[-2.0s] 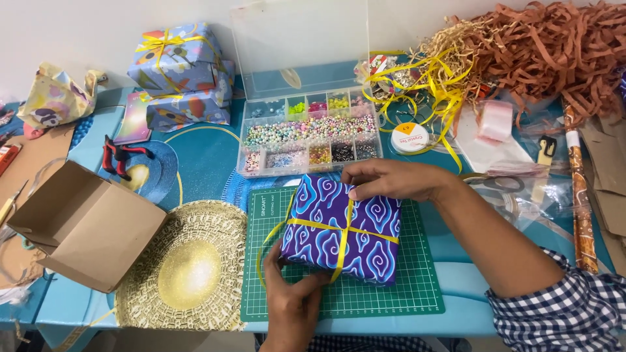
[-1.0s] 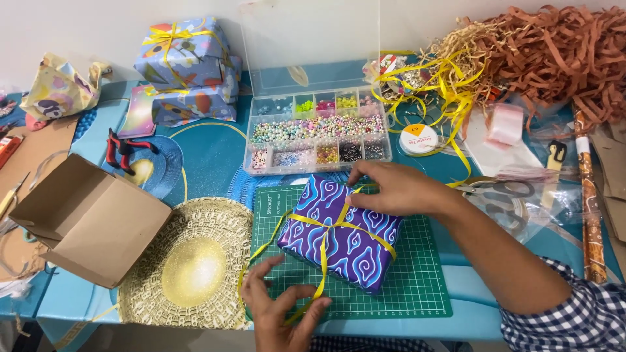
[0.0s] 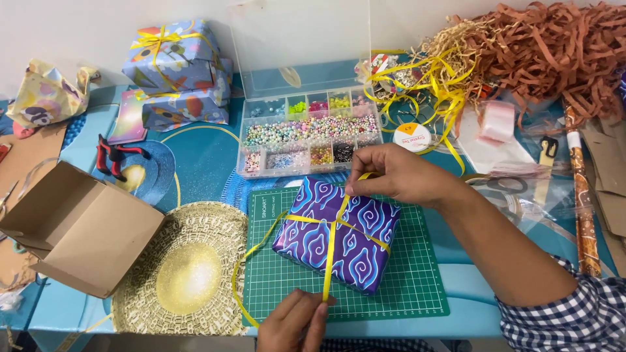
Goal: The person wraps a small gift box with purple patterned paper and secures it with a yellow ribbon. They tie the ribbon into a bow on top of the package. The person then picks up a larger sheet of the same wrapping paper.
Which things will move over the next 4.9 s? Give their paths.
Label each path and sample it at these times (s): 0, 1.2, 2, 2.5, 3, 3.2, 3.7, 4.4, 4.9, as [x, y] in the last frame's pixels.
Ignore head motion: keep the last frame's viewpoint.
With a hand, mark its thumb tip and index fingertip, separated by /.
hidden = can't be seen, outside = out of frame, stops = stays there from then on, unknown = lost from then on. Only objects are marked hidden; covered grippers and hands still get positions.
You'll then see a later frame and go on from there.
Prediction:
yellow ribbon piece: [335, 223] [342, 239] [342, 242] [342, 237] [342, 236] [341, 236] [340, 239] [341, 233] [342, 234]
left hand: [323, 305]/[335, 302] [340, 320]/[350, 326] [334, 313]/[342, 318] [333, 315]/[344, 320] [340, 314]/[332, 320] [338, 314]/[334, 320] [336, 315]/[332, 320] [337, 307]/[327, 300] [336, 301]/[326, 294]
right hand: [346, 190]/[350, 189] [349, 185]/[349, 187] [351, 176]/[346, 186] [349, 197]/[352, 197] [339, 192]/[334, 185] [338, 193]/[337, 197] [339, 192]/[344, 206] [344, 181]/[349, 185] [341, 177]/[353, 185]

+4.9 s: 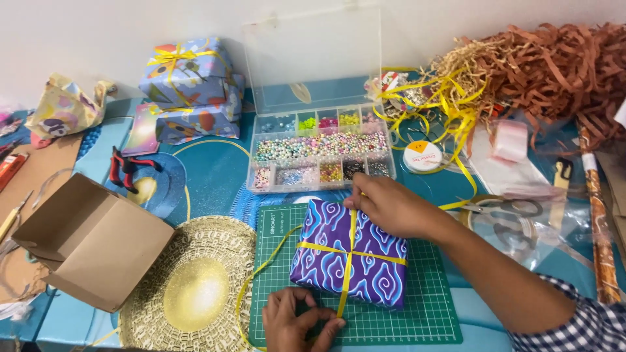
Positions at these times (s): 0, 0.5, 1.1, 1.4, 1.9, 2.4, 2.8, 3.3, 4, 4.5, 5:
purple patterned gift box: [349, 253] [349, 253] [363, 251] [377, 250] [374, 246] [381, 279] [386, 300] [369, 296] [346, 280] [332, 278] [336, 282]
yellow ribbon piece: [350, 252] [348, 247] [364, 249] [378, 251] [380, 247] [392, 269] [395, 290] [371, 288] [351, 269] [345, 263] [350, 265]
left hand: [343, 321]/[332, 313] [334, 311]/[322, 305] [345, 311]/[336, 303] [345, 308]/[343, 302] [335, 313]/[332, 295] [319, 305]/[318, 289] [300, 252]/[306, 251] [325, 215]/[322, 213] [309, 229]/[310, 230] [315, 233]/[324, 226] [317, 235]/[322, 242]
right hand: [351, 195]/[362, 203] [351, 196]/[360, 201] [364, 192]/[373, 203] [373, 195]/[385, 201] [379, 184]/[373, 170] [373, 203]/[372, 216] [370, 222]/[370, 235] [335, 225]/[334, 224] [311, 225]/[314, 213] [301, 226]/[314, 212] [300, 234]/[304, 225]

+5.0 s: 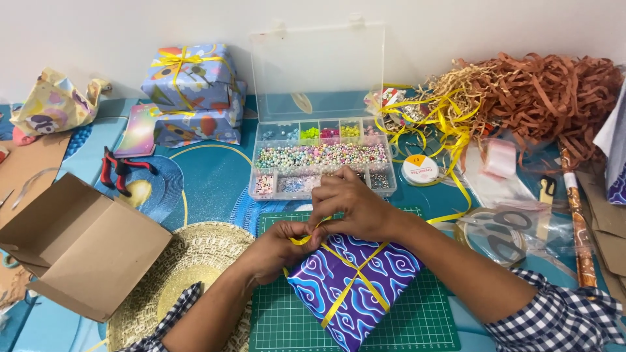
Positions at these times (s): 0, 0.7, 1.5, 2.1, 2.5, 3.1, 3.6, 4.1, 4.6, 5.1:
purple patterned gift box: [352, 286] [351, 287] [356, 287] [357, 308] [354, 299] [359, 289] [361, 289] [367, 285] [373, 283] [376, 284]
yellow ribbon piece: [358, 271] [353, 267] [364, 275] [362, 290] [368, 277] [366, 267] [372, 262] [371, 260] [374, 271] [376, 274]
left hand: [325, 241]/[330, 248] [327, 246]/[330, 252] [331, 254]/[331, 238] [349, 268]/[374, 241] [389, 243]/[391, 209] [359, 194]/[362, 192] [351, 250]/[357, 241] [356, 260]/[354, 257] [357, 269]/[357, 250] [373, 274]/[365, 265]
right hand: [309, 239]/[313, 230] [346, 272]/[356, 257] [355, 256]/[358, 259] [354, 250]/[355, 253] [361, 256]/[364, 266] [360, 257]/[356, 257] [364, 255]/[355, 251] [368, 255]/[367, 252] [404, 273]/[400, 267] [397, 285]/[392, 280]

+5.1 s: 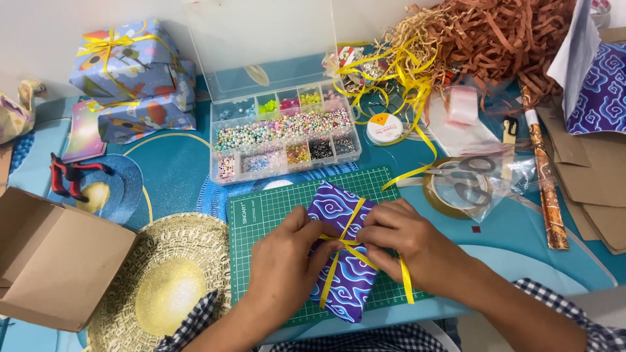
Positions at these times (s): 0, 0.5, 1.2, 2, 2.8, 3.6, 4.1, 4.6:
purple patterned gift box: [343, 251] [346, 251] [347, 260] [347, 254] [347, 254] [337, 226] stops
yellow ribbon piece: [342, 242] [344, 243] [342, 243] [342, 243] [343, 238] [332, 209] stops
left hand: [339, 242]/[332, 234] [341, 241]/[334, 236] [338, 241]/[333, 236] [342, 243]/[334, 240] [341, 242]/[331, 240] [324, 205]/[325, 205] stops
right hand: [363, 249]/[357, 245] [378, 299]/[354, 249] [346, 237]/[332, 219] [345, 228]/[340, 229] [357, 229]/[368, 225] [327, 191]/[317, 202] [342, 200]/[338, 209] [347, 206]/[350, 184]

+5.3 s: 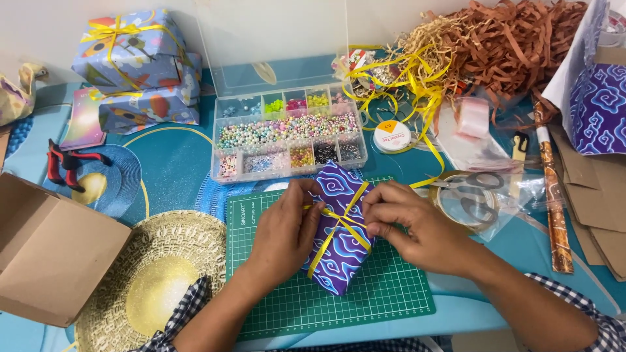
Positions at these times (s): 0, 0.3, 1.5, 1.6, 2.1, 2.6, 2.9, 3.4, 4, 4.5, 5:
left hand: [314, 202]/[319, 190] [320, 205]/[314, 192] [321, 203]/[324, 209] [314, 202]/[325, 214] [323, 211]/[330, 214] [335, 218]/[341, 215] [338, 209]/[342, 203] [340, 212]/[336, 204] [332, 210]/[332, 215] [338, 217]/[338, 219] [336, 216]/[331, 223]
right hand: [367, 223]/[367, 238] [382, 231]/[377, 239] [348, 212]/[342, 211] [349, 208]/[341, 207] [350, 208]/[352, 211] [341, 202]/[339, 203] [346, 206]/[343, 209] [350, 208]/[345, 212] [346, 216]/[347, 220] [346, 209]/[346, 209] [346, 212]/[343, 209]

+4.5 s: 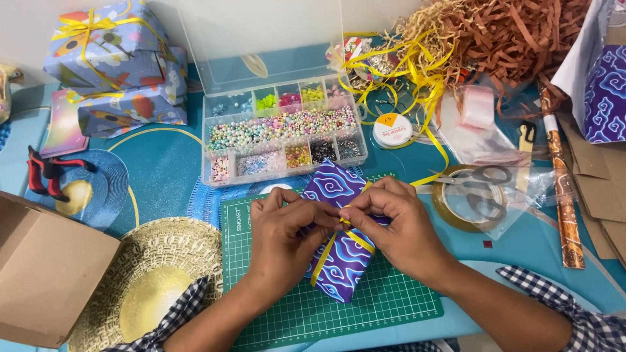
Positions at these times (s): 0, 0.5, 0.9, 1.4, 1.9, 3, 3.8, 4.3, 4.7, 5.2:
left hand: [338, 225]/[339, 226] [337, 223]/[331, 230] [329, 223]/[329, 232] [332, 230]/[331, 240] [330, 230]/[329, 239] [335, 233]/[326, 237] [337, 236]/[325, 235] [334, 234]/[324, 233] [334, 235]/[325, 234] [322, 218]/[317, 225]
right hand: [346, 214]/[346, 214] [347, 217]/[343, 214] [346, 235]/[340, 220] [344, 232]/[339, 225] [347, 224]/[344, 223] [344, 249]/[348, 234] [340, 235]/[349, 232] [338, 236]/[342, 236] [342, 233]/[350, 231] [352, 239]/[363, 240]

